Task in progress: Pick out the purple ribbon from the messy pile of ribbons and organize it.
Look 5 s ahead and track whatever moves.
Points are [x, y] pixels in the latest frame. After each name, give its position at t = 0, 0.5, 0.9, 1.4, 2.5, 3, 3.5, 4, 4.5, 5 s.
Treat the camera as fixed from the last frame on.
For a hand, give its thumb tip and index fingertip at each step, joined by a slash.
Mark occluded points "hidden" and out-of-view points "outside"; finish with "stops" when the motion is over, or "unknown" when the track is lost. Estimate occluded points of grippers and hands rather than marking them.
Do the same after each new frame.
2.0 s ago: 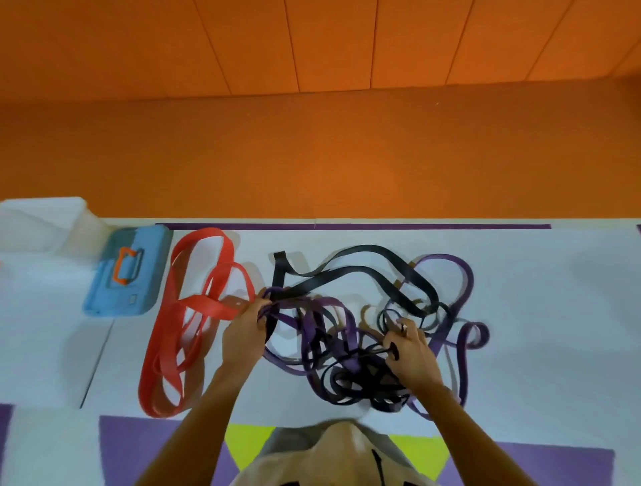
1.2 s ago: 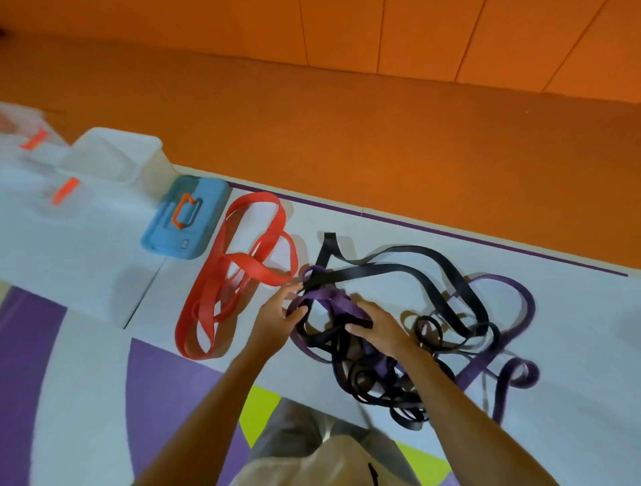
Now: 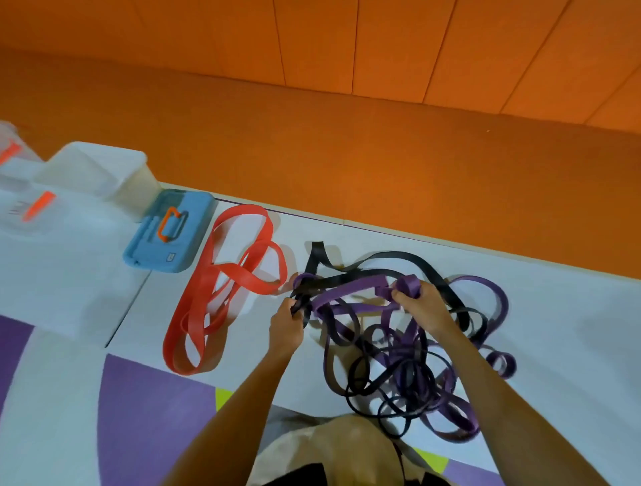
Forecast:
purple ribbon: [401, 326] [406, 329] [411, 327] [385, 340] [380, 325] [385, 331] [391, 317] [392, 318] [389, 319] [382, 318]
black ribbon: [366, 336] [356, 305] [347, 291] [343, 288] [344, 283] [342, 285] [394, 362] [417, 362] [433, 349] [406, 351]
left hand: [301, 305]/[300, 307] [284, 311]/[286, 308] [269, 338]/[275, 335] [252, 350]/[260, 345] [265, 317]/[268, 300] [293, 329]/[300, 318] [384, 351]/[371, 304] [382, 330]/[351, 296] [378, 326]/[375, 331] [376, 337]/[372, 338]
right hand: [394, 295]/[392, 295] [402, 294]/[401, 292] [409, 278]/[409, 272] [353, 290]/[366, 294] [329, 354]/[338, 344] [395, 339]/[398, 328] [400, 361]/[409, 330] [441, 377]/[433, 338] [491, 349]/[489, 334] [408, 373]/[428, 339]

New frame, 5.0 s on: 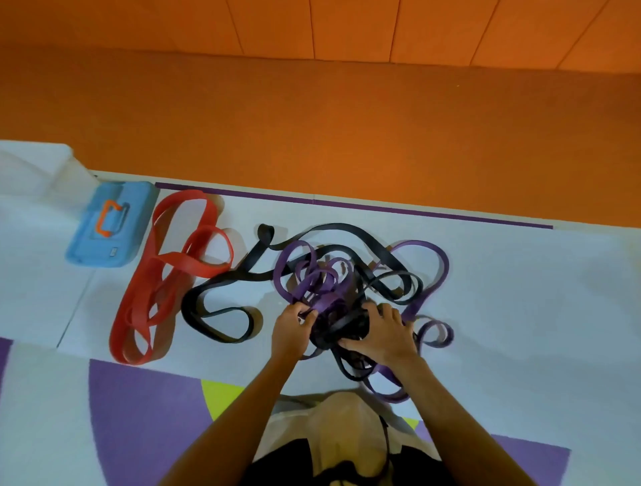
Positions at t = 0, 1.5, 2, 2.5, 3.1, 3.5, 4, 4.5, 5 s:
purple ribbon: [320, 291] [320, 289] [333, 310] [330, 310] [329, 303] [350, 321] [352, 331] [361, 327] [394, 330]
black ribbon: [344, 321] [375, 305] [377, 290] [381, 288] [363, 275] [364, 275] [357, 272] [353, 272] [366, 255]
left hand: [313, 310]/[311, 311] [345, 321]/[346, 308] [330, 307]/[324, 287] [340, 320]/[323, 297] [397, 317]/[397, 273] [385, 300]/[398, 284] [377, 284]/[367, 273] [368, 278]/[359, 273] [386, 261]/[375, 254]
right hand: [342, 341]/[366, 307] [378, 312]/[401, 290] [404, 288]/[408, 275] [410, 276]/[418, 256] [442, 314]/[436, 302] [433, 347]/[436, 332] [398, 320]/[427, 314] [449, 336]/[457, 332] [512, 369]/[520, 354]

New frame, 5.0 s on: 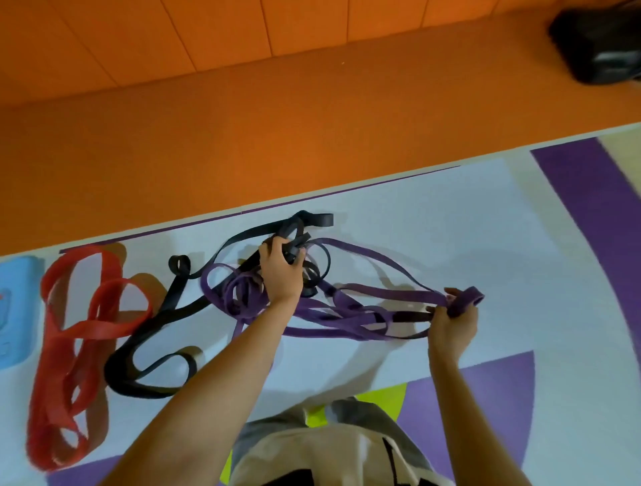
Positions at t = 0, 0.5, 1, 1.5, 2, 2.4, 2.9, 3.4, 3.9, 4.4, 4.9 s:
purple ribbon: [335, 313] [326, 322] [326, 319] [335, 334] [323, 331] [292, 322] [259, 324] [253, 332] [273, 329] [278, 331] [261, 335]
black ribbon: [290, 251] [276, 263] [267, 266] [291, 254] [273, 254] stops
left hand: [303, 250]/[291, 247] [311, 292]/[297, 270] [286, 285]/[280, 271] [323, 275]/[316, 239] [285, 314]/[266, 278] [257, 323]/[236, 308] [218, 346]/[213, 331] [241, 339]/[226, 292] [276, 320]/[241, 281] [260, 306]/[256, 283] [245, 317]/[233, 299]
right hand: [444, 307]/[447, 291] [338, 303]/[370, 277] [381, 283]/[388, 278] [401, 338]/[417, 327] [387, 330]/[392, 289] [311, 326]/[306, 304] [286, 310]/[290, 297] [262, 322]/[259, 328] [310, 300]/[309, 313] [322, 316]/[320, 303] [311, 314]/[312, 319]

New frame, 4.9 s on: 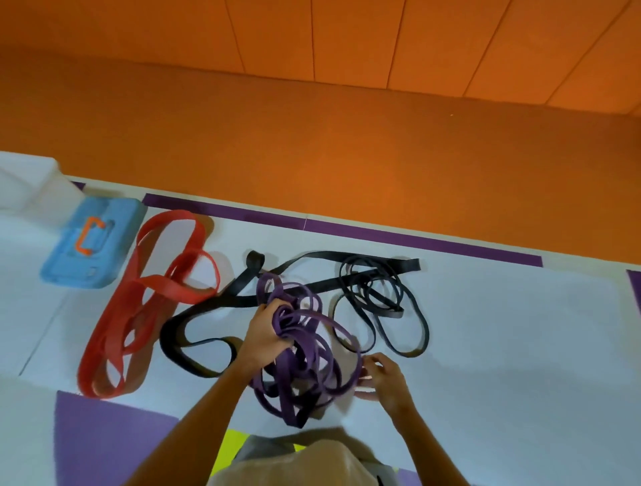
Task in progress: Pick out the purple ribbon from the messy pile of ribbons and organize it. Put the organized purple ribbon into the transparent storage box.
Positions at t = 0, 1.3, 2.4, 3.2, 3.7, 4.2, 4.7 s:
purple ribbon: [301, 356] [281, 361] [280, 360] [218, 315] outside outside outside
left hand: [299, 337]/[296, 316] [261, 358]/[255, 324] [271, 363]/[260, 319] [196, 326]/[161, 270] outside outside outside
right hand: [360, 361]/[359, 366] [318, 378]/[318, 379] [295, 335]/[293, 336] [195, 301]/[203, 261] outside outside outside

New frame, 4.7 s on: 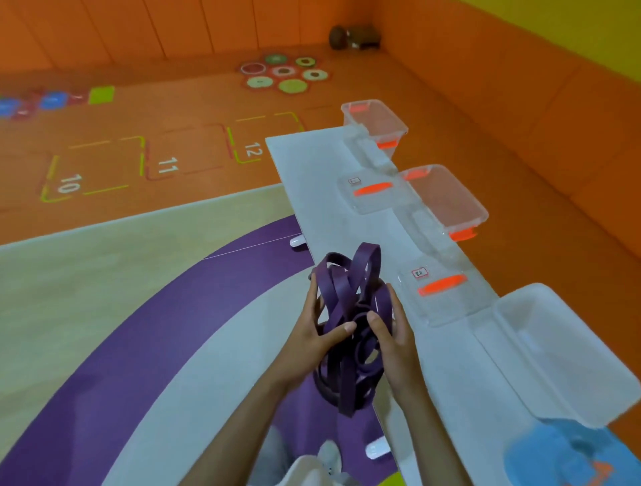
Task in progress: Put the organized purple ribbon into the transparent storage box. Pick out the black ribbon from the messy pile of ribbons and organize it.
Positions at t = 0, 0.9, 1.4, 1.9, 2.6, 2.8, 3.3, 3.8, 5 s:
purple ribbon: [351, 326] [370, 229] [364, 236] stops
left hand: [355, 325]/[323, 269] [373, 211]/[378, 180] [364, 218]/[380, 200] [351, 210]/[371, 198] [366, 216]/[386, 215] [378, 241]/[400, 242] [436, 401]/[471, 416] outside outside
right hand: [369, 313]/[384, 284] [384, 220]/[404, 211] [371, 233]/[395, 231] [367, 237]/[391, 241] [375, 245]/[388, 255] [386, 276]/[398, 282] outside outside outside

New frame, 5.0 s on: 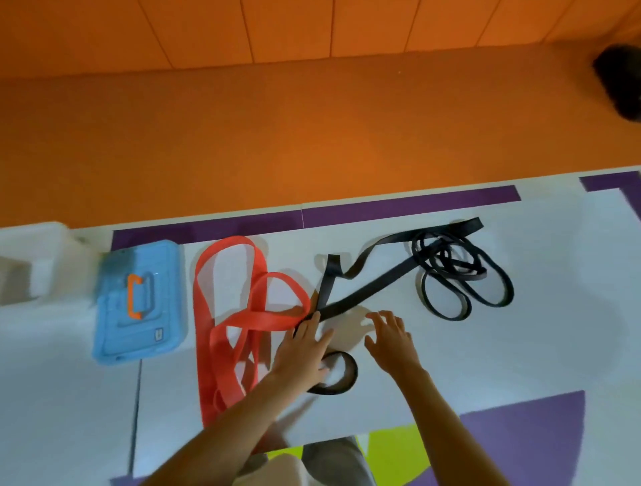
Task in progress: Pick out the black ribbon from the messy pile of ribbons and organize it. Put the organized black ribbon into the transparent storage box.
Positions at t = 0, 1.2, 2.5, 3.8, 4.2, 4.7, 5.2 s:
black ribbon: [406, 269] [398, 267] [391, 279] [350, 332] [188, 426] outside outside
left hand: [328, 366]/[331, 324] [343, 317]/[346, 304] [372, 324]/[364, 317] [359, 398]/[346, 379] outside outside outside
right hand: [365, 336]/[368, 315] [447, 277]/[461, 240] [451, 285]/[453, 271] [382, 370]/[384, 337] outside/[106, 440] outside outside

